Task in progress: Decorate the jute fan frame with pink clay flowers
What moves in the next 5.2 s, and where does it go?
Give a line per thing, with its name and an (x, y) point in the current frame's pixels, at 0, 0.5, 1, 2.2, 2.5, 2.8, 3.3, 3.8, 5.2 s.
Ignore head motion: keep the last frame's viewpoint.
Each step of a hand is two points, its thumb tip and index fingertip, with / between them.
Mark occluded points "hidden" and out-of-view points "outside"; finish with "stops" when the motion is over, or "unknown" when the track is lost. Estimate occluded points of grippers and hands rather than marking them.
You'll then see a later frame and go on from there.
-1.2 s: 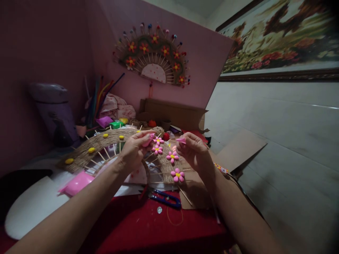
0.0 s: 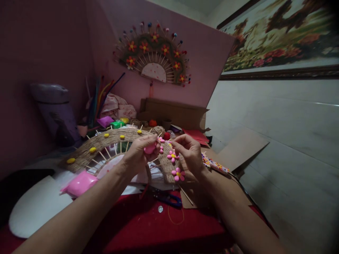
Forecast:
pink clay lump: (150, 149) (151, 152) (156, 158) stops
small pink clay petal: (172, 143) (167, 143) (166, 148) (166, 147) (166, 148) (166, 148) (166, 148) (166, 147) (168, 149)
left hand: (159, 136)/(158, 143) (163, 138)/(163, 143) (170, 144)/(167, 154) (168, 143)/(164, 154) (168, 143)/(162, 154) (170, 146)/(162, 155) (168, 144)/(162, 154) (167, 142)/(166, 153) (170, 147)/(165, 155)
right hand: (171, 142)/(175, 145) (170, 144)/(171, 145) (166, 151)/(167, 148) (167, 151)/(165, 150) (165, 152)/(164, 147) (165, 152)/(166, 149) (167, 151)/(165, 149) stops

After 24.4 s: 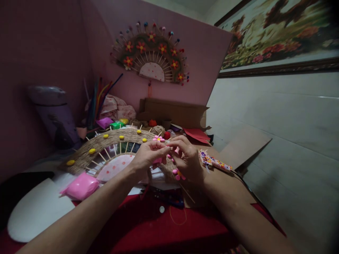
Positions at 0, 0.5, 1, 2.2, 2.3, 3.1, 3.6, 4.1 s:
small pink clay petal: (169, 148) (168, 147) (167, 146) (149, 138) stops
left hand: (172, 147)/(167, 153) (170, 145)/(166, 152) (169, 145)/(165, 150) (141, 144)/(139, 149) (142, 145)/(138, 150) (141, 147)/(138, 149) stops
right hand: (169, 150)/(166, 148) (170, 149)/(166, 147) (169, 149)/(167, 147) (149, 138)/(150, 138) (148, 139)/(149, 138) (147, 140)/(146, 139) (153, 142)/(148, 141) (151, 146)/(146, 143)

